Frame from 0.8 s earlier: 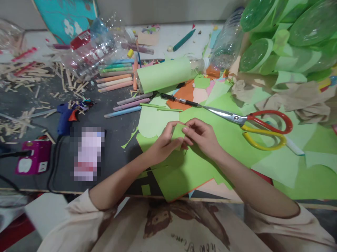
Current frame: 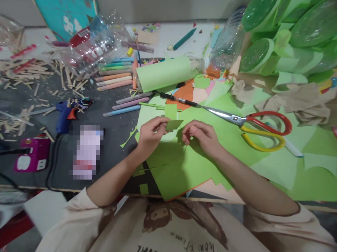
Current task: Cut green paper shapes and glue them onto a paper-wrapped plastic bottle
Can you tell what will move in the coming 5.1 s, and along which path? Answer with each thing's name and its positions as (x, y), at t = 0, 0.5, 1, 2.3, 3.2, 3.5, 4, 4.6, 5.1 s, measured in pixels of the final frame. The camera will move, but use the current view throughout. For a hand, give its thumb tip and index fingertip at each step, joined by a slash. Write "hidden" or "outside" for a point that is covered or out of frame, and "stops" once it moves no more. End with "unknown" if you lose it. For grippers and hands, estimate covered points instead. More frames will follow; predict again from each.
green paper strip: (173, 122) (176, 128) (173, 124) (171, 135) (177, 140) (177, 134) (179, 139) stops
left hand: (167, 124)/(169, 125) (171, 130)/(177, 127) (170, 125)/(169, 114) (171, 127)/(169, 114) (183, 136)/(181, 123) (183, 135)/(181, 123) (181, 136)/(184, 128) (182, 134)/(182, 124) (174, 134)/(179, 122)
right hand: (189, 128)/(183, 136) (187, 126)/(185, 128) (176, 135)/(178, 123) (177, 137)/(179, 136) (188, 126)/(182, 124) (190, 125)/(182, 122) (189, 124)/(184, 125) (189, 124)/(191, 116) (225, 123)/(221, 116)

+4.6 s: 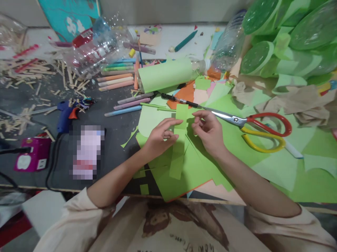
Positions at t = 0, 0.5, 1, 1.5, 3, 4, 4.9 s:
scissors with red and yellow handles: (240, 122) (240, 122) (239, 121) (234, 138) (221, 141) (240, 124) (240, 124)
left hand: (183, 134)/(183, 125) (175, 135)/(179, 122) (174, 136)/(180, 122) (175, 135)/(180, 121) (181, 139)/(186, 127) (174, 131)/(179, 118) (182, 140)/(185, 133)
right hand: (189, 125)/(192, 117) (226, 124)/(222, 116) (252, 133)/(237, 120) (231, 151)/(229, 138) (216, 152)/(211, 140) (228, 138)/(220, 135) (192, 134)/(182, 132)

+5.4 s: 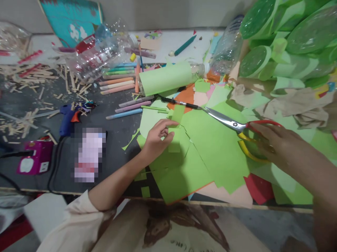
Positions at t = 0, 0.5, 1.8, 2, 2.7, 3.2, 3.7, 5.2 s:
scissors with red and yellow handles: (239, 127) (251, 126) (223, 145) (223, 144) (223, 146) (220, 146) (221, 146) (242, 124)
green paper strip: (175, 130) (175, 130) (180, 137) (180, 137) (181, 138) (180, 139) (180, 140) (181, 137)
left hand: (171, 133)/(178, 127) (174, 136)/(179, 124) (180, 142)/(187, 129) (181, 142)/(187, 129) (180, 143)/(188, 129) (178, 144)/(190, 131) (177, 143)/(188, 131) (180, 141)/(186, 127)
right hand: (257, 141)/(245, 126) (251, 134)/(251, 126) (223, 158)/(218, 142) (221, 159)/(217, 143) (223, 159)/(218, 145) (220, 161)/(215, 146) (222, 160)/(215, 147) (182, 132)/(187, 136)

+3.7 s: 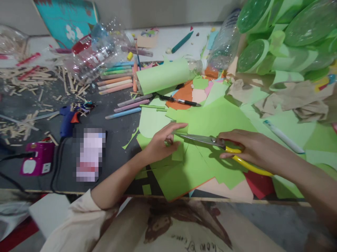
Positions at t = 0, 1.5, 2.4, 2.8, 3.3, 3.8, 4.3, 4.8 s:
scissors with red and yellow handles: (220, 142) (239, 120) stops
green paper strip: (179, 137) (180, 134) (174, 129) (181, 132) (179, 130) (180, 127) stops
left hand: (176, 141)/(187, 128) (179, 139)/(185, 125) (173, 128)/(164, 112) (180, 137)/(175, 119) (170, 126)/(173, 127) (174, 130)/(174, 122) stops
right hand: (221, 155)/(215, 143) (180, 129)/(186, 133) (173, 137)/(188, 146) (183, 128)/(187, 131) (183, 129)/(191, 134) (185, 125)/(192, 133) (184, 127)/(187, 130) (184, 128)/(187, 130)

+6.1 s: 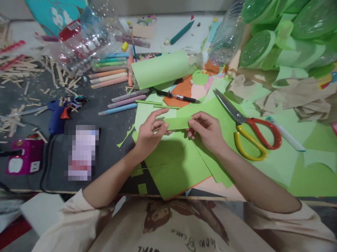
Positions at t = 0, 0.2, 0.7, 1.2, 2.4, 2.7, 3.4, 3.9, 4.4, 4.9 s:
green paper strip: (178, 123) (178, 123) (182, 126) (181, 129) (176, 132) (177, 133) (177, 132) (176, 132) (176, 129) (176, 129)
black pen: (178, 97) (178, 97) (178, 97) (178, 97) (178, 97) (178, 97) (178, 97) (178, 97) (181, 97) (249, 100)
pale green rounded paper scrap: (146, 113) (146, 113) (146, 113) (146, 113) (146, 113) (149, 115) (152, 103) (152, 77) stops
left hand: (169, 125)/(167, 111) (169, 125)/(169, 113) (174, 132)/(173, 115) (181, 152)/(183, 153) (164, 125)/(174, 120) (166, 134)/(172, 135) (175, 148)/(181, 140) (177, 148)/(181, 141) (176, 147)/(181, 141) (175, 149)/(181, 141)
right hand: (188, 121)/(191, 125) (187, 120)/(190, 125) (186, 120)/(192, 125) (181, 120)/(185, 126) (180, 127)/(189, 132) (176, 123)/(180, 128) (175, 122)/(179, 129) (177, 121)/(176, 128) (191, 101)/(188, 99) (203, 108)/(208, 106)

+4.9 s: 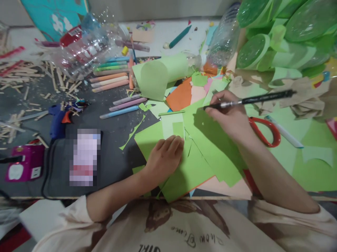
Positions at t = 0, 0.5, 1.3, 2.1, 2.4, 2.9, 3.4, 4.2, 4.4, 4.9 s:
black pen: (249, 100) (206, 129) (206, 131) (204, 133) (204, 133) (206, 132) (208, 130) (214, 126) stops
right hand: (204, 108)/(208, 106) (181, 131)/(181, 130) (181, 131)/(181, 133) (180, 132)/(180, 135) (180, 132)/(180, 135) (180, 132)/(181, 135) (184, 129)/(185, 131) (188, 126)/(191, 129) stops

